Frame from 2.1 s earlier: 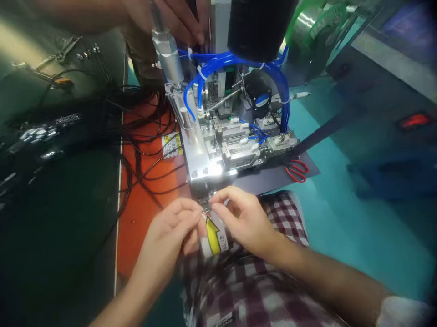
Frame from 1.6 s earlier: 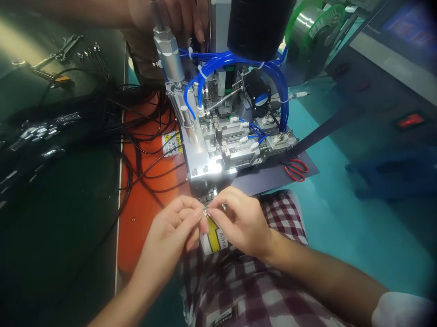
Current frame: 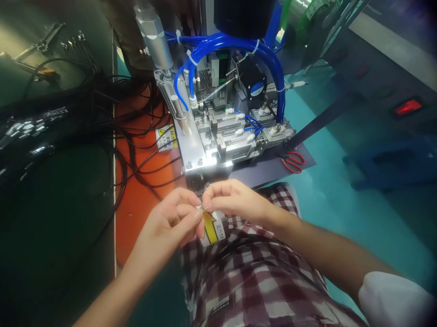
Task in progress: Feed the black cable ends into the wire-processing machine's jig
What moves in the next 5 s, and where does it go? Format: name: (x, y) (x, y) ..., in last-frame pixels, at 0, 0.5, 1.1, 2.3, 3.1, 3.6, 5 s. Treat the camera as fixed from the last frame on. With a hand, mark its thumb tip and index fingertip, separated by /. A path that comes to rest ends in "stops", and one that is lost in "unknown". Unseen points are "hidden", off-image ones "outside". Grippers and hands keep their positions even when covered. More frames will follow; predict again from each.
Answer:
black cable with stripped ends: (145, 183) (146, 185) (143, 183) (143, 183) (145, 182) (149, 177) (159, 179)
left hand: (206, 208)/(199, 209) (208, 209)/(202, 225) (200, 201)/(197, 213) (194, 199)/(194, 213) (200, 200)/(197, 216) (209, 198)/(203, 194) (195, 196)/(207, 189)
right hand: (204, 209)/(209, 211) (202, 204)/(207, 210) (203, 204)/(208, 210) (202, 206)/(205, 213) (201, 205)/(206, 212) (210, 190)/(217, 198) (214, 182)/(221, 189)

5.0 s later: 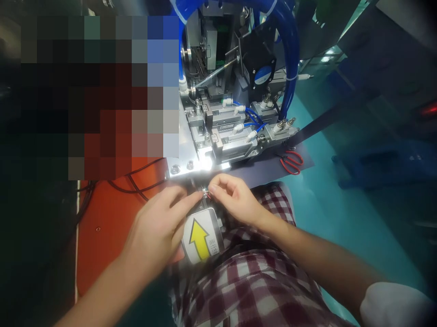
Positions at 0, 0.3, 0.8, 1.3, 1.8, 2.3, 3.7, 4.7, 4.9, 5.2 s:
right hand: (208, 187)/(216, 196) (207, 187)/(214, 196) (212, 189)/(210, 197) (212, 191)/(208, 196) (212, 188)/(210, 197) (209, 187)/(213, 196) (209, 188)/(212, 194) (207, 189)/(206, 194) (203, 190)/(202, 195) (202, 191)/(203, 187)

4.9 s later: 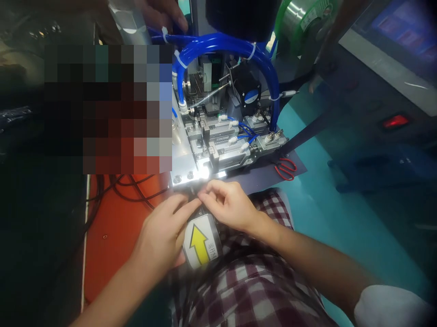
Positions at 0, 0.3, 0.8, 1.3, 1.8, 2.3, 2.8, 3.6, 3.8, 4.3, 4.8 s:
black cable with stripped ends: (140, 191) (138, 190) (138, 192) (140, 190) (140, 190) (142, 190) (143, 189) (134, 181) (127, 179) (118, 193) (114, 201)
left hand: (183, 212)/(199, 202) (186, 211)/(195, 206) (187, 212)/(198, 205) (184, 213)/(196, 206) (185, 213)/(197, 205) (185, 213)/(198, 205) (182, 211)/(195, 205) (174, 212)/(190, 206) (170, 209)/(164, 209) (147, 224)/(166, 215) (149, 221)/(170, 212)
right hand: (202, 197)/(202, 202) (202, 198)/(202, 194) (206, 196)/(206, 200) (205, 195)/(213, 203) (207, 205)/(211, 211) (209, 200)/(213, 204) (205, 193)/(214, 204) (204, 192)/(212, 202) (205, 192)/(213, 202) (204, 192)/(215, 203) (207, 189)/(212, 203)

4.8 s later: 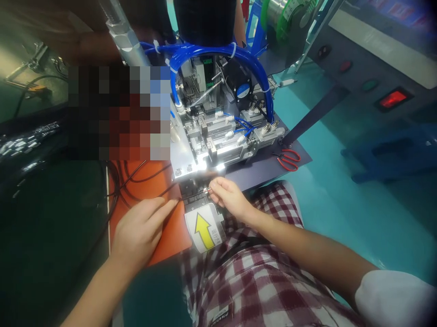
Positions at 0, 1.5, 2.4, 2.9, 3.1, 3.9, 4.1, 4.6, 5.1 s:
black cable with stripped ends: (127, 193) (98, 186) (68, 174) (49, 152) (57, 148) hidden hidden hidden hidden
black cable with stripped ends: hidden hidden hidden hidden hidden (98, 188) (127, 199) (123, 211) (101, 204)
left hand: (159, 212)/(175, 203) (162, 203)/(163, 188) (85, 186)/(71, 177) (15, 193)/outside unknown
right hand: (208, 181)/(213, 194) (244, 224)/(257, 231) (242, 219)/(255, 226) (245, 215)/(257, 223) (245, 215)/(256, 223) (249, 213)/(258, 220) (251, 208)/(261, 217) (242, 216)/(253, 225) (206, 268)/(197, 254)

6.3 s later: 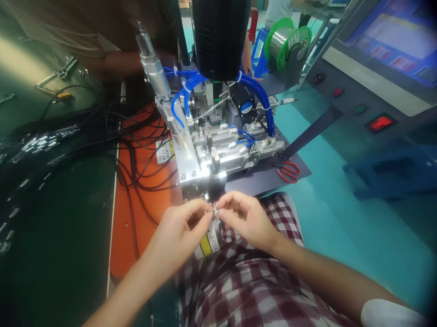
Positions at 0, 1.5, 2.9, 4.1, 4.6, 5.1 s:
black cable with stripped ends: (128, 195) (129, 207) (130, 203) (133, 197) stops
left hand: (215, 215)/(214, 223) (195, 223)/(197, 228) (198, 216)/(194, 220) (197, 214)/(195, 209) stops
right hand: (215, 212)/(216, 212) (211, 215)/(207, 221) (199, 220)/(205, 225) (204, 204)/(206, 209) (196, 214)/(206, 214) (194, 216)/(209, 218)

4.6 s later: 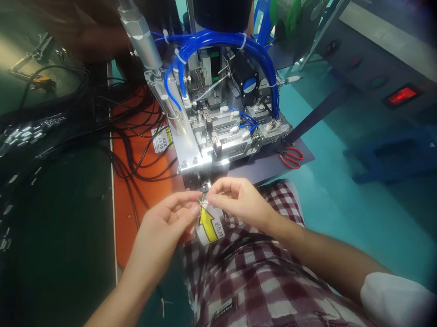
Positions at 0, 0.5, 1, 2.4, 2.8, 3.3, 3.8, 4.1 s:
black cable with stripped ends: (130, 189) (129, 190) (129, 191) (124, 196) stops
left hand: (201, 203)/(197, 195) (203, 204)/(200, 196) (202, 205)/(199, 196) (206, 208)/(205, 205) (208, 215)/(207, 219) (209, 218)/(204, 224) (203, 211)/(199, 219) (203, 210)/(201, 215)
right hand: (200, 202)/(210, 202) (198, 205)/(213, 206) (206, 205)/(209, 206) (211, 208)/(212, 213) (210, 210)/(215, 212) (201, 217)/(207, 214) (205, 207)/(208, 209) (210, 208)/(208, 214)

